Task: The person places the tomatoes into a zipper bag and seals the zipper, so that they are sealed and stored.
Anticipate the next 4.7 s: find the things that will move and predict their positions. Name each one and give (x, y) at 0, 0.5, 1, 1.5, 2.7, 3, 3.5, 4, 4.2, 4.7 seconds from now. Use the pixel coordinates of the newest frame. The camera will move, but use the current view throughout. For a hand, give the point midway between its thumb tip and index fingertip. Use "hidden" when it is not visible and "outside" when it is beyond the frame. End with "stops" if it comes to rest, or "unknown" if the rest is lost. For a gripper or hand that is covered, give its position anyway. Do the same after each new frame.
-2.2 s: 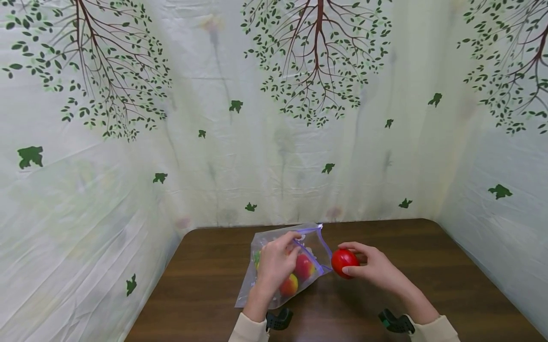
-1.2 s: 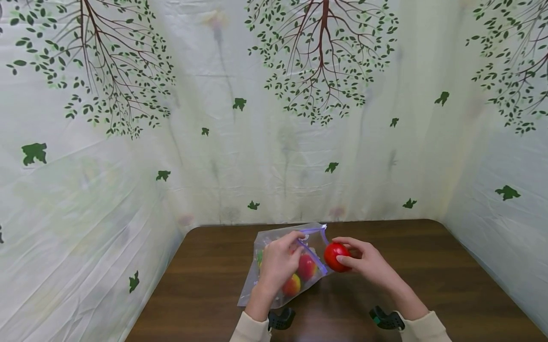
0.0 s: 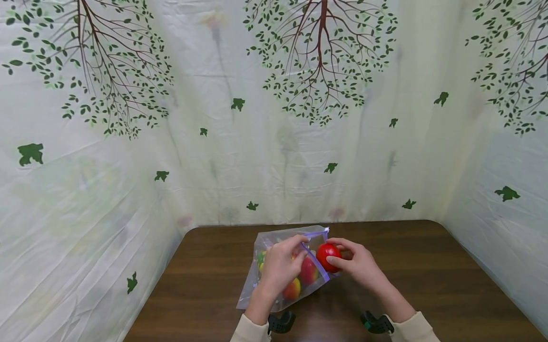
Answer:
red tomato: (329, 257) (327, 259) (323, 261) (319, 263) (313, 265) (311, 264) (306, 261) (305, 261) (305, 260) hidden
right hand: (320, 250) (317, 251) (314, 254) (311, 255) (305, 256) (305, 254) (307, 247) (311, 248) stops

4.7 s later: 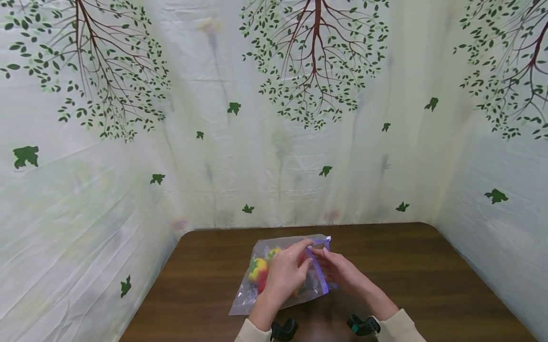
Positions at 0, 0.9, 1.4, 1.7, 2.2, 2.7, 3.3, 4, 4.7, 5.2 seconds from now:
clear zipper bag with purple seal: (283, 272) (285, 274) (286, 277) (286, 279) stops
left hand: (305, 250) (310, 253) (317, 265) (320, 273) (322, 284) (321, 292) (314, 267) (307, 245) (307, 239) (314, 239)
right hand: (308, 249) (332, 243) (325, 246) (323, 247) (321, 247) stops

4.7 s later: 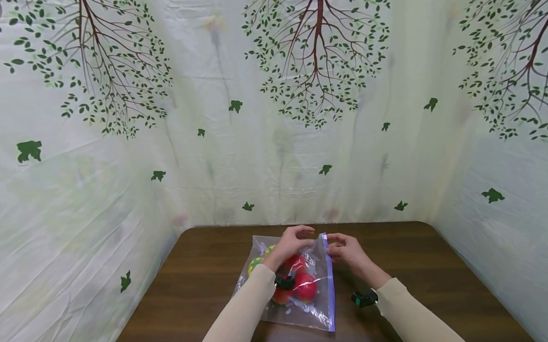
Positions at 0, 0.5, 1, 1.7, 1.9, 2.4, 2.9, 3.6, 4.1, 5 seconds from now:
right hand: (317, 243) (317, 242) (317, 239) (316, 238) (315, 239) (314, 242) (313, 245) (314, 248) (314, 250) (313, 255)

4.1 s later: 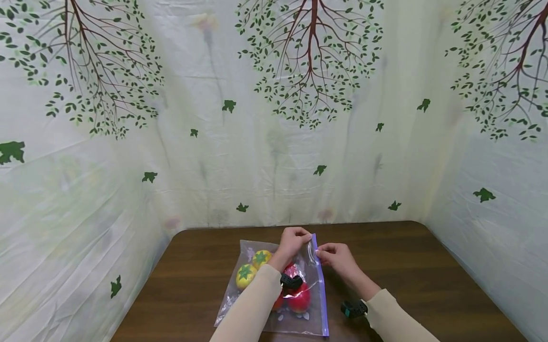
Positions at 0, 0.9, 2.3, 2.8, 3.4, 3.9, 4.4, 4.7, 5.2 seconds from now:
right hand: (309, 251) (308, 257) (309, 265) (309, 270) (309, 279) (310, 282) (309, 285) (311, 286) (315, 291)

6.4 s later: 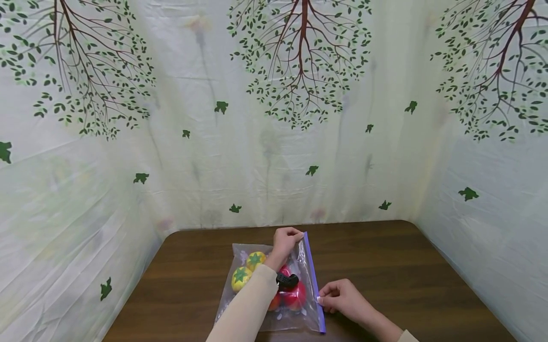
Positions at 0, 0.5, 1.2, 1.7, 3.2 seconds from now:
clear zipper bag with purple seal: (271, 285) (270, 285) (271, 285) (271, 284) (289, 284)
right hand: (310, 300) (311, 306) (313, 313) (315, 321) (338, 316)

